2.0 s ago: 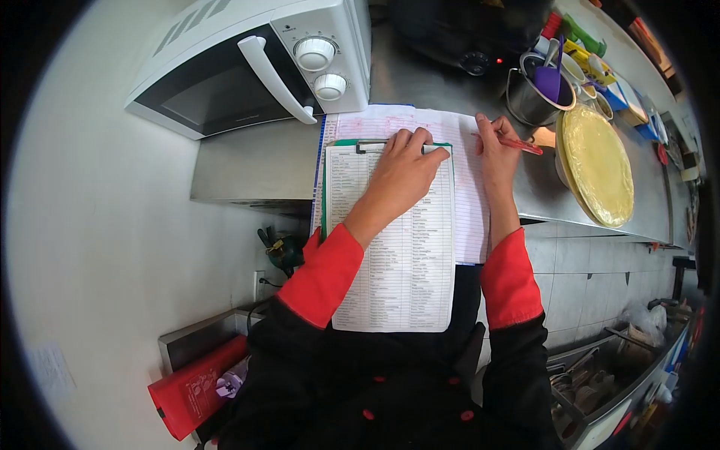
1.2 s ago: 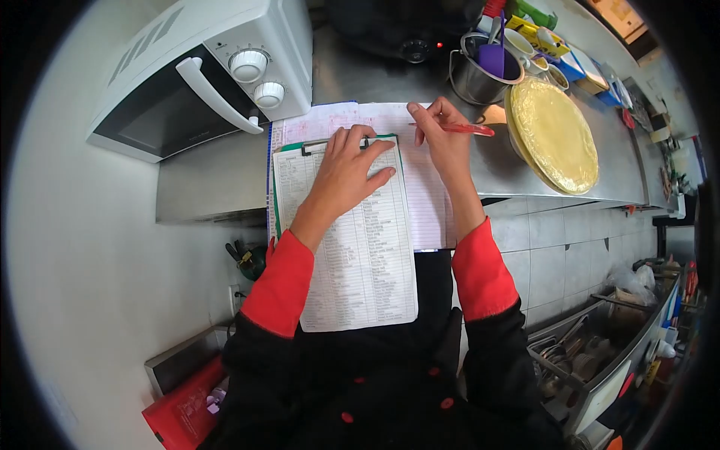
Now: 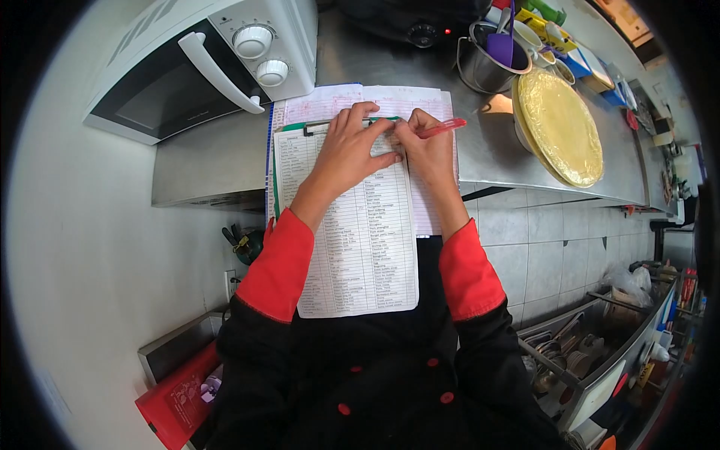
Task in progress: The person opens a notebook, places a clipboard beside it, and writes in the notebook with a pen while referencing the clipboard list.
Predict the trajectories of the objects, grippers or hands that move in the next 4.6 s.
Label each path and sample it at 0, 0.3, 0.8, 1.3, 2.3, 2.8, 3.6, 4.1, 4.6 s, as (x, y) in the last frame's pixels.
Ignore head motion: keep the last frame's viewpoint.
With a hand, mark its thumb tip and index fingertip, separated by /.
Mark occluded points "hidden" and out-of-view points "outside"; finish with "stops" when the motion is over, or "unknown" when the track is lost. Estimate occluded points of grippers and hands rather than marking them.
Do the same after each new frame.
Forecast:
left hand: (395, 158)/(389, 126) (395, 160)/(390, 132) (395, 161)/(394, 130) (397, 187)/(390, 158) (397, 181)/(396, 155) unknown
right hand: (397, 121)/(409, 138) (400, 112)/(411, 128) (407, 110)/(418, 129) (406, 110)/(417, 131) (398, 124)/(412, 140) (397, 122)/(412, 139) (399, 125)/(415, 139) (400, 110)/(410, 124) (399, 111)/(409, 124)

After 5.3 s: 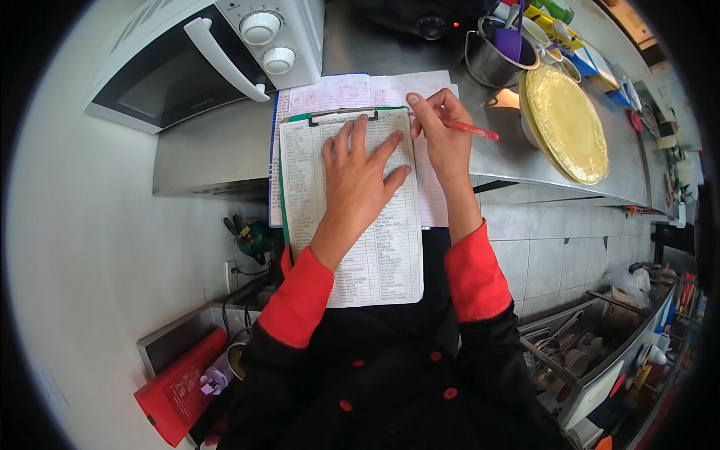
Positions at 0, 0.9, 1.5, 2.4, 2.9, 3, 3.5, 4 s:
left hand: (403, 169)/(397, 135) (414, 223)/(411, 200) (416, 219)/(409, 195) (416, 220)/(409, 197) (416, 219)/(409, 194) (416, 219)/(409, 194) (420, 223)/(410, 188) (415, 228)/(412, 192)
right hand: (410, 97)/(422, 114) (407, 114)/(414, 125) (408, 116)/(413, 124) (409, 115)/(414, 125) (410, 114)/(414, 125) (410, 114)/(414, 125) (410, 115)/(415, 125) (408, 120)/(410, 124)

